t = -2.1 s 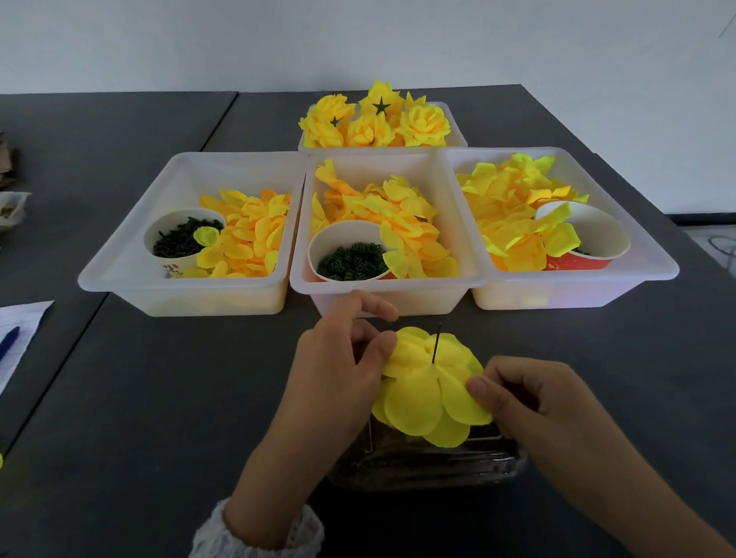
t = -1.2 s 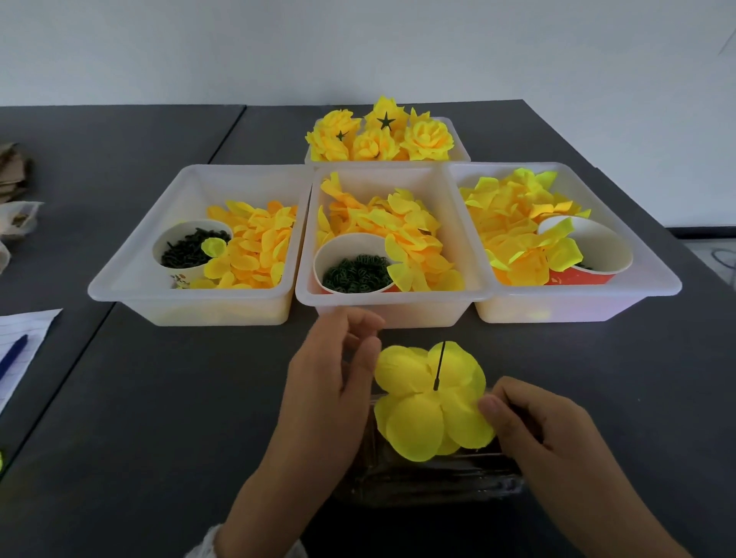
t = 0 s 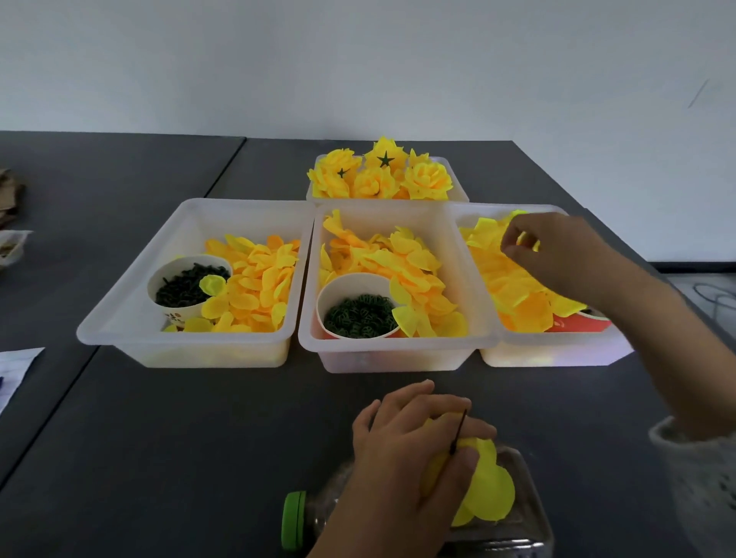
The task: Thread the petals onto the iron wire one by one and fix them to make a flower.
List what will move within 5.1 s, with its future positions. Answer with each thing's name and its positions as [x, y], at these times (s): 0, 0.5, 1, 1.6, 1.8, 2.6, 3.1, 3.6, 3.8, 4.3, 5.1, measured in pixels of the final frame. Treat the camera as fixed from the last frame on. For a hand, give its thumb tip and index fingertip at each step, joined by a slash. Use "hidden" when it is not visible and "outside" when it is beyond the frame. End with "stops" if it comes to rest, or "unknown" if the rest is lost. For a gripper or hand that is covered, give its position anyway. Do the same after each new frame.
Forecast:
yellow fabric flower: [474, 477] [474, 513] stops
yellow four-petal layer: hidden [523, 290] [582, 258] [495, 430] [474, 430] [500, 454] [487, 438] [472, 459] [464, 466] [477, 524] [477, 524]
yellow four-petal layer: hidden hidden hidden hidden [567, 306] [567, 306] [567, 306] [567, 306] [567, 306] [567, 306] [469, 415]
left hand: [475, 445]/[500, 425] [429, 407]/[444, 357] [392, 347]/[417, 324] [414, 328]/[438, 346] [416, 363]/[426, 343] [423, 424]/[415, 418] [414, 415]/[410, 409] [406, 433]/[403, 426] [409, 451]/[403, 444] [356, 423]/[359, 413] [376, 356]/[440, 428]
right hand: [509, 246]/[504, 253] [521, 287]/[501, 280] [569, 223]/[542, 223] [494, 391]/[487, 390] [487, 419]/[490, 397] [535, 389]/[524, 452] [504, 377]/[500, 416] [493, 411]/[501, 438] [483, 435]/[494, 461] [578, 277]/[591, 293] [528, 379]/[522, 389]

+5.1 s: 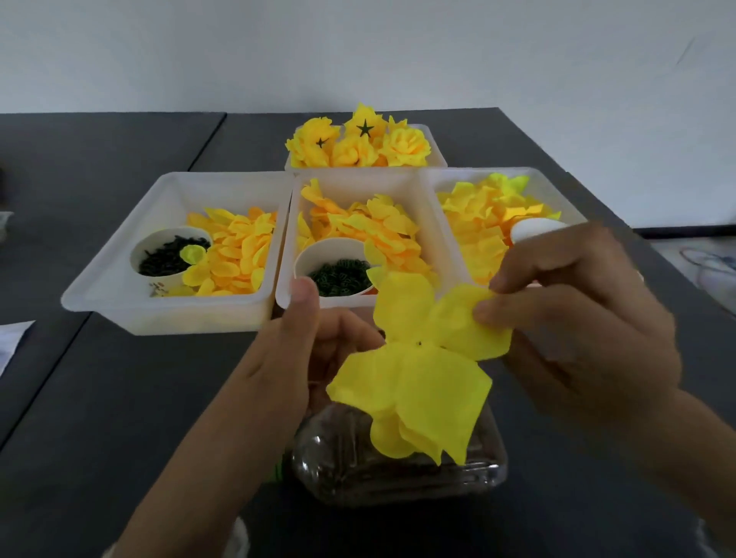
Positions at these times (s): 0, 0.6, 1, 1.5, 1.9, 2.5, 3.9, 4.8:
yellow four-petal layer: [421, 347] [415, 342] [411, 348] [415, 350] [415, 352] [413, 388] stops
yellow four-petal layer: hidden hidden hidden hidden hidden [478, 252] [498, 239] [419, 295]
left hand: [316, 281]/[386, 352] [387, 287]/[366, 347] [359, 305]/[349, 372] [382, 285]/[362, 336] [388, 295]/[367, 342] [393, 345]/[363, 382] [326, 299]/[344, 325] [369, 259]/[379, 320]
right hand: [469, 308]/[461, 315] [461, 301]/[497, 378] [453, 346]/[475, 421] [462, 346]/[504, 434] [453, 355]/[492, 441] [450, 414]/[474, 467] [501, 222]/[497, 212] [448, 277]/[460, 251]

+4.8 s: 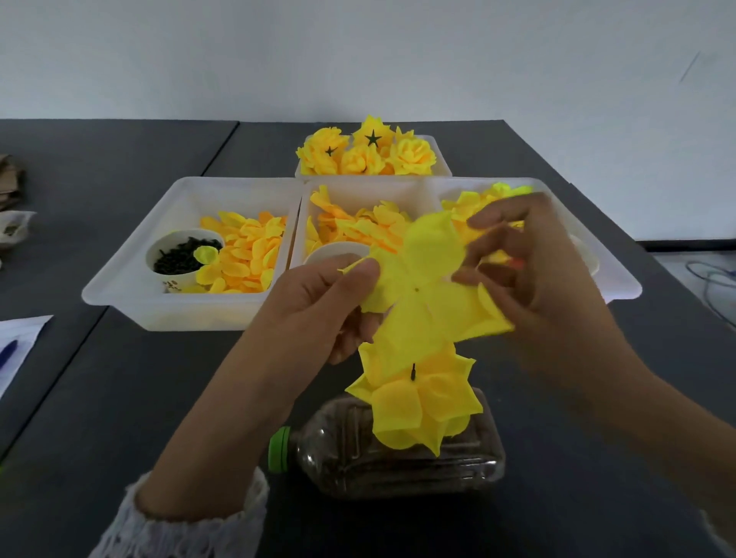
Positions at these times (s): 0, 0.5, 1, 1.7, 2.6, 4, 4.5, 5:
yellow four-petal layer: [421, 292] [421, 351] [416, 349] [419, 340] [415, 379] stops
green star-shaped calyx: hidden hidden hidden hidden hidden hidden [547, 266] [486, 248]
left hand: [375, 256]/[383, 313] [382, 297]/[381, 372] [373, 316]/[380, 371] [376, 307]/[381, 360] [382, 342]/[363, 384] [461, 476]/[429, 380] [448, 475]/[424, 378] [450, 475]/[431, 374]
right hand: [448, 276]/[459, 251] [459, 305]/[473, 362] [453, 325]/[463, 382] [455, 316]/[455, 360] [451, 366]/[469, 410] [528, 258]/[513, 260] [548, 255]/[539, 252] [472, 233]/[468, 210]

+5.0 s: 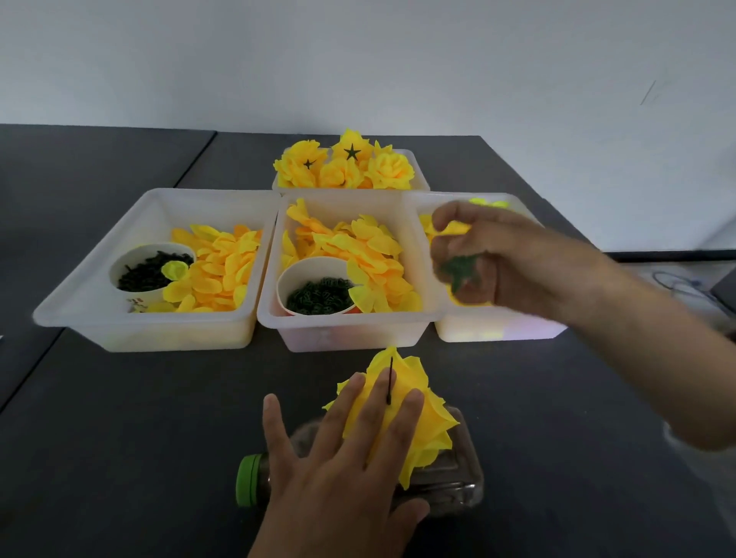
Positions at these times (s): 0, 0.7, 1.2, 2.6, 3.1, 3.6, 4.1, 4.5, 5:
green star-shaped calyx: [460, 269] [398, 355] [397, 361] [383, 408] [390, 411] hidden hidden hidden hidden
left hand: [427, 506]/[407, 397] [421, 518]/[401, 405] [418, 523]/[399, 406] [420, 535]/[418, 407] [411, 516]/[404, 412] [428, 484]/[375, 383] [435, 501]/[374, 391] [416, 470]/[380, 393] [405, 486]/[372, 401]
right hand: [446, 253]/[442, 231] [392, 338]/[387, 318] [380, 347]/[381, 323] [373, 407]/[389, 409] [373, 398]/[389, 399] [386, 400]/[399, 406] [387, 402]/[396, 412] [391, 415]/[399, 401] [385, 425]/[393, 417]

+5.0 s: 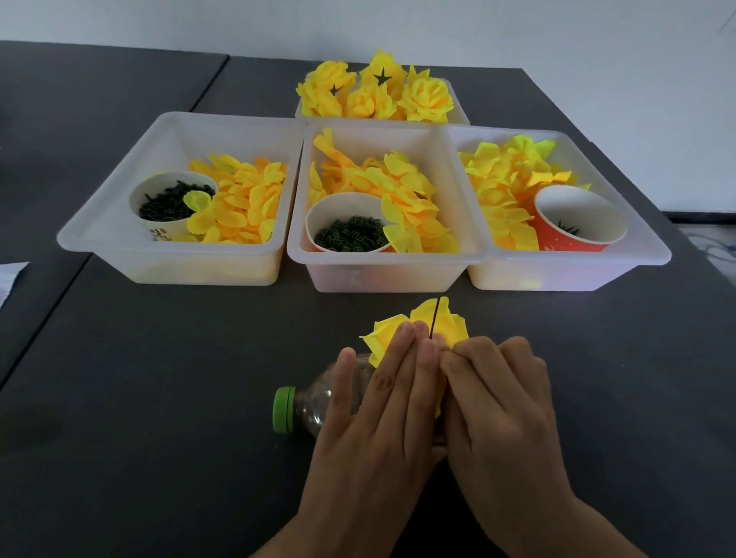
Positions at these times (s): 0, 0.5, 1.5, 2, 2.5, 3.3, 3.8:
yellow fabric flower: [423, 342] [428, 368] [426, 368] [592, 426] [464, 509] [480, 545] outside
left hand: [447, 424]/[415, 340] [344, 347]/[361, 311] [335, 358]/[336, 323] unknown
right hand: [437, 362]/[436, 357] [435, 346]/[430, 325] [419, 350]/[440, 358] unknown

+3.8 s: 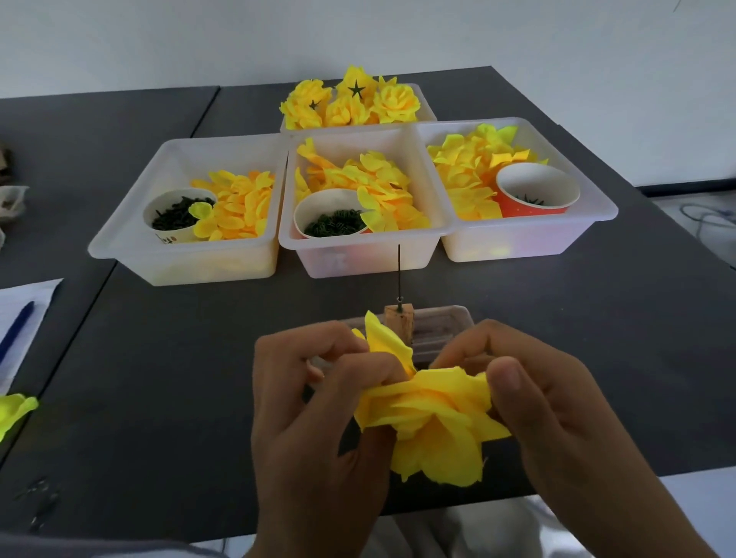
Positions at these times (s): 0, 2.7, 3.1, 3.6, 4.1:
yellow fabric flower: [428, 408] [447, 420] [441, 395] [431, 339] [435, 338]
left hand: [413, 372]/[401, 361] [438, 388]/[426, 388] [436, 378]/[425, 363] [446, 358]/[380, 265] [461, 368]/[402, 239]
right hand: [515, 358]/[432, 383] [466, 408]/[438, 412] [449, 370]/[435, 396] [406, 351]/[421, 240] [516, 311]/[455, 275]

